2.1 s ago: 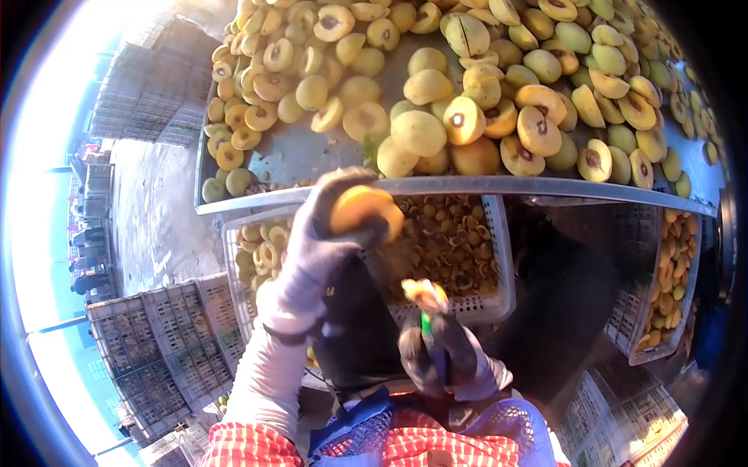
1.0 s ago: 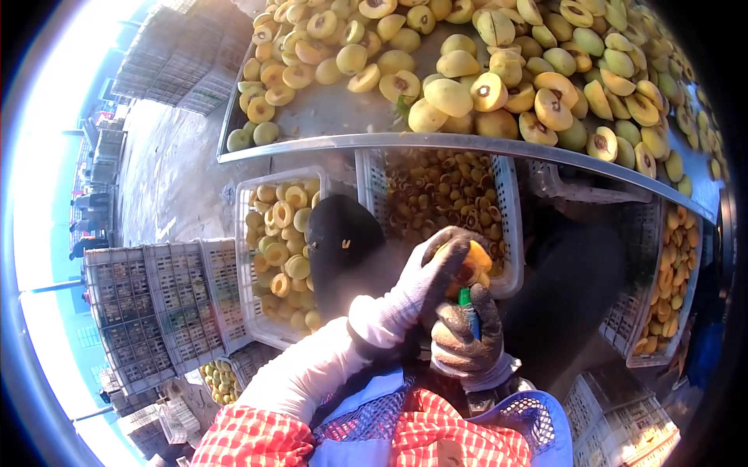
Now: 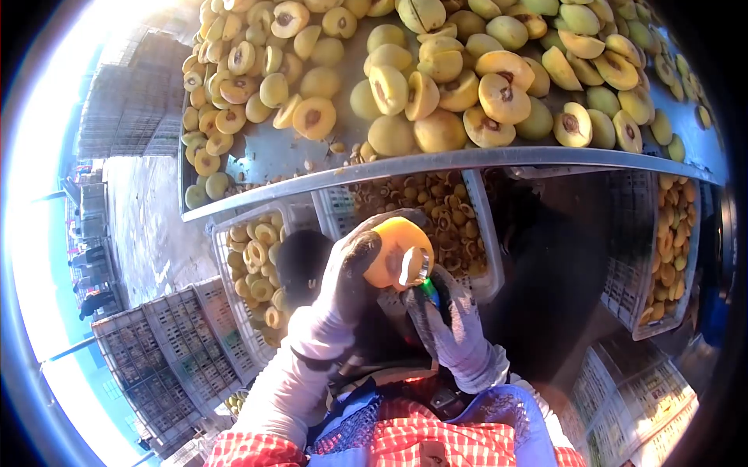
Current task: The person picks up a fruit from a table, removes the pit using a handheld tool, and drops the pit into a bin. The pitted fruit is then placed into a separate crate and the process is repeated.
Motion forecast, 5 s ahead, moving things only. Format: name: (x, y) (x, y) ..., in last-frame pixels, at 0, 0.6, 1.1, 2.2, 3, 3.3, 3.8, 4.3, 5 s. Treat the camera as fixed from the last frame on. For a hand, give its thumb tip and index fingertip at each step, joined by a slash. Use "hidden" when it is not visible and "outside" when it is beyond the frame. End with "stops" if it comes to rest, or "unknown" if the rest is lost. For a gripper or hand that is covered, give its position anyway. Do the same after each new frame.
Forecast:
green and blue pitting tool: (428, 286) (441, 319) (430, 342) (434, 356) (434, 281) (426, 290) (424, 348) (424, 332) (446, 285)
yellow peach half: (397, 252) (417, 292) (406, 311) (410, 306) hidden hidden hidden hidden hidden
yellow peach half: (314, 118) (314, 118) (314, 118) (314, 118) (335, 123) (409, 261) (432, 318) hidden hidden
yellow peach half: (392, 135) (392, 135) (392, 135) (392, 135) (392, 135) (392, 135) (392, 135) (392, 135) (378, 220)
left hand: (376, 234)/(401, 214) (407, 286)/(416, 274) (400, 312)/(398, 277) (384, 295)/(401, 287) (351, 138)/(336, 106) (392, 240)/(410, 220) (423, 303)/(444, 282) (261, 279)/(242, 269) (374, 251)/(375, 168)
right hand: (408, 303)/(414, 287) (425, 330)/(434, 310) (419, 354)/(434, 328) (444, 340)/(432, 379) (439, 293)/(420, 304) (411, 308)/(422, 287) (427, 352)/(406, 363) (437, 323)/(414, 356) (432, 304)/(420, 298)

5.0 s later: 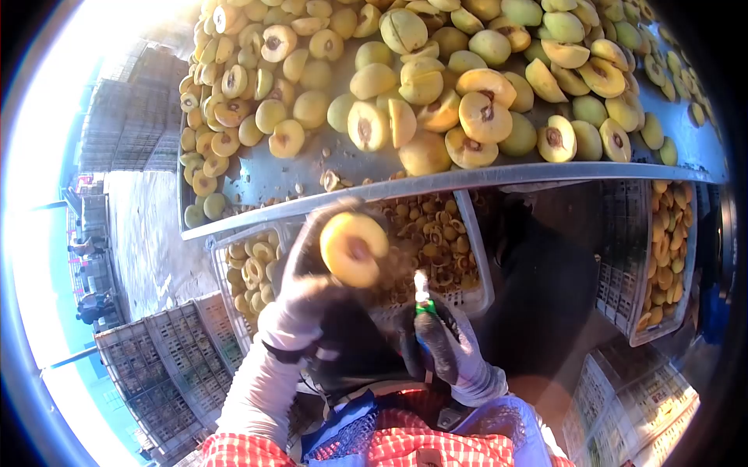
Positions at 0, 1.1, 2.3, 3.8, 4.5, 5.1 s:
green and blue pitting tool: (424, 306) (418, 351) (408, 355) (409, 345) (390, 333) (427, 284)
yellow peach half: (354, 249) (393, 327) (302, 321) hidden hidden hidden
yellow peach half: (367, 125) (367, 125) (367, 125) (408, 328) (246, 298) hidden
yellow peach half: (401, 121) (401, 121) (401, 121) (401, 121) (401, 121) (374, 158)
left hand: (348, 279)/(354, 197) (383, 331)/(381, 294) (318, 317)/(299, 302) (403, 318)/(410, 287) (255, 300)/(243, 285) (380, 161)/(360, 137)
right hand: (411, 324)/(400, 318) (409, 369)/(417, 351) (423, 339)/(408, 382) (389, 365)/(399, 362) (397, 324)/(387, 356) (433, 289)/(407, 307)

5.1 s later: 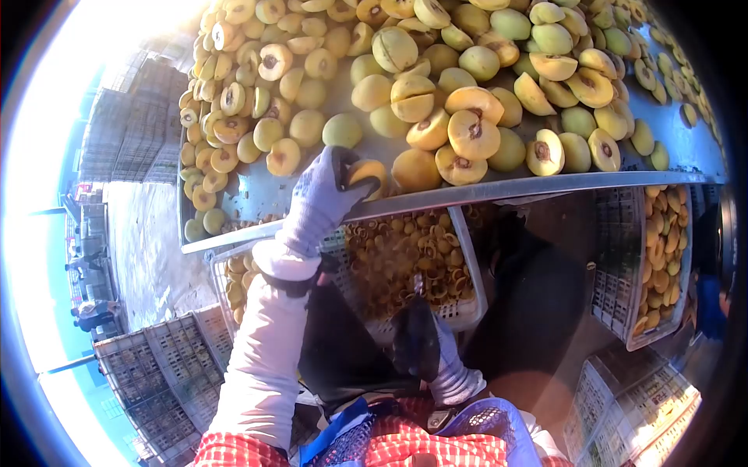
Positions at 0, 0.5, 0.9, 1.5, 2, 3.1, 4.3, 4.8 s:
green and blue pitting tool: (418, 298) (427, 327) (431, 334) (410, 367) (367, 381) (392, 374) (433, 326) (414, 353)
yellow peach half: (367, 177) (414, 300) (413, 320) (411, 337) (371, 349) hidden hidden hidden
large yellow peach half: (473, 134) (473, 134) (473, 134) (473, 134) (473, 134) (473, 134) (389, 267) (387, 336)
left hand: (372, 180)/(353, 157) (405, 289)/(410, 269) (405, 330)/(398, 277) (402, 322)/(415, 312) (352, 333)/(375, 335) (460, 249)/(442, 204) (397, 269)/(369, 221) (385, 341)/(369, 302)
right hand: (425, 302)/(400, 319) (417, 342)/(428, 314) (420, 353)/(428, 319) (422, 352)/(415, 390) (381, 365)/(377, 401) (378, 361)/(376, 347) (439, 343)/(429, 321) (406, 373)/(410, 357)

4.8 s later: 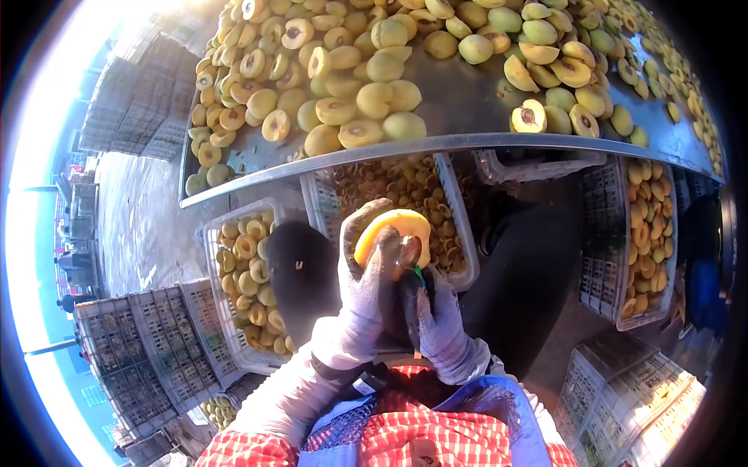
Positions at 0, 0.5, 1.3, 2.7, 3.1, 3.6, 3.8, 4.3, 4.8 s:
green and blue pitting tool: (417, 272) (429, 278) (390, 283) (451, 238) (419, 270) (423, 285) (418, 303) (407, 302) (403, 300)
yellow peach half: (360, 133) (360, 133) (360, 133) (405, 242) (398, 246) (401, 260) (407, 260) (409, 270) (305, 264)
left hand: (396, 231)/(379, 206) (411, 245)/(394, 207) (251, 240)/(236, 229) (386, 225)/(391, 197) (383, 228)/(396, 219) (405, 248)/(406, 238) (417, 252)/(413, 239) (401, 256)/(414, 256) (302, 259)/(298, 245)
right hand: (409, 297)/(414, 275) (418, 305)/(422, 279) (402, 275)/(389, 313) (427, 260)/(434, 219) (414, 285)/(430, 255) (409, 312)/(415, 292) (423, 310)/(410, 325) (422, 289)/(415, 323) (416, 284)/(405, 320)

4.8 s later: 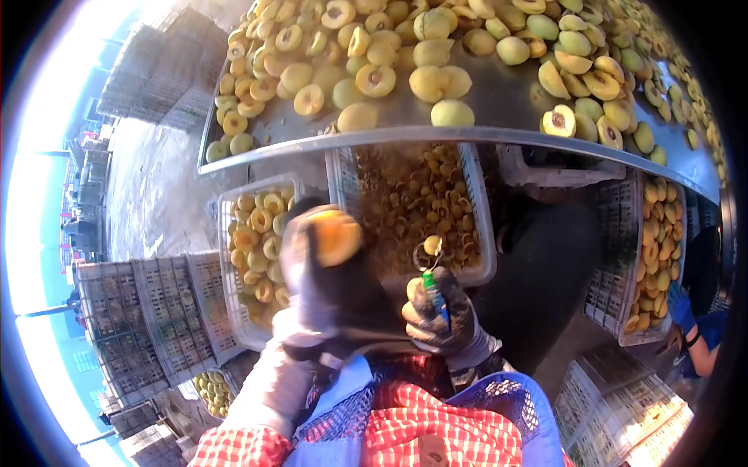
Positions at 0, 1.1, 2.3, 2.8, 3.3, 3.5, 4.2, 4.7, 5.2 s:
green and blue pitting tool: (429, 281) (447, 232) (429, 241) (470, 220) (465, 236) (463, 247) (463, 266) (427, 250) (434, 246)
yellow peach half: (358, 119) (427, 200) hidden hidden hidden hidden hidden hidden hidden
greenish peach half: (452, 114) (452, 114) (452, 114) (418, 95) (457, 198) (454, 208) (343, 226) hidden hidden
yellow peach half: (455, 82) (455, 82) (455, 82) (455, 82) (455, 82) (455, 82) (455, 82) (455, 82) (440, 107)
left hand: (330, 229)/(327, 216) (424, 191)/(418, 173) (399, 142)/(379, 124) (434, 105)/(422, 80) (462, 192)/(458, 177) (460, 201)/(457, 182) (335, 216)/(348, 208) (476, 98)/(453, 65) (455, 124)/(438, 75)
right hand: (444, 266)/(430, 301) (434, 248)/(445, 225) (436, 239)/(422, 265) (468, 225)/(447, 237) (452, 250)/(457, 233) (444, 271)/(451, 247) (479, 254)/(465, 298) (433, 248)/(410, 260) (440, 238)/(419, 239)

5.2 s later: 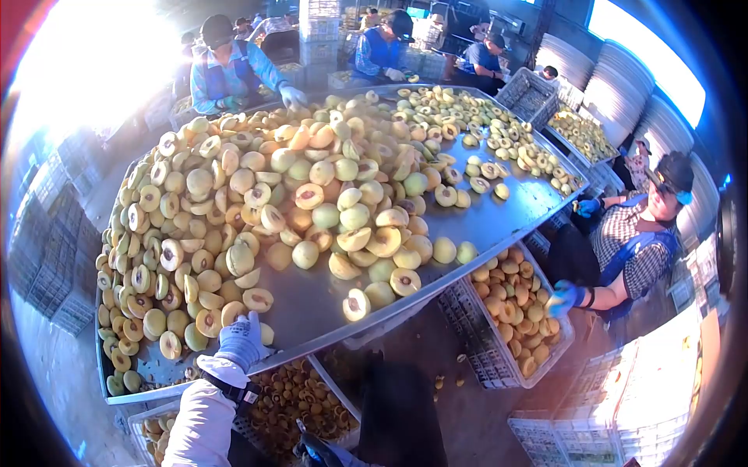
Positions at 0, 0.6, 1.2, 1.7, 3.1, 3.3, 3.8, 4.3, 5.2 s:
green and blue pitting tool: (303, 437) (313, 452) (319, 454) outside (281, 399) (279, 407) (288, 404) (293, 435) (278, 444)
yellow peach half: (263, 334) (291, 436) (297, 442) (280, 455) hidden hidden hidden hidden hidden
greenish peach half: (196, 336) (196, 336) (196, 336) (196, 336) (213, 353) (218, 353) (247, 385) (269, 418) (252, 457)
left hand: (275, 349)/(251, 312) (278, 433)/(277, 414) (296, 446)/(285, 427) (267, 456)/(276, 448) (210, 353)/(194, 333) (223, 362)/(201, 339) (228, 379)/(239, 360) (265, 414)/(266, 400) (251, 455)/(239, 440)
right hand: (303, 431)/(290, 436) (310, 463)/(310, 452) outside (301, 463)/outside (281, 403)/(272, 417) (274, 413)/(273, 421) (282, 416)/(280, 409) (290, 448)/(290, 429) (275, 447)/(277, 440)

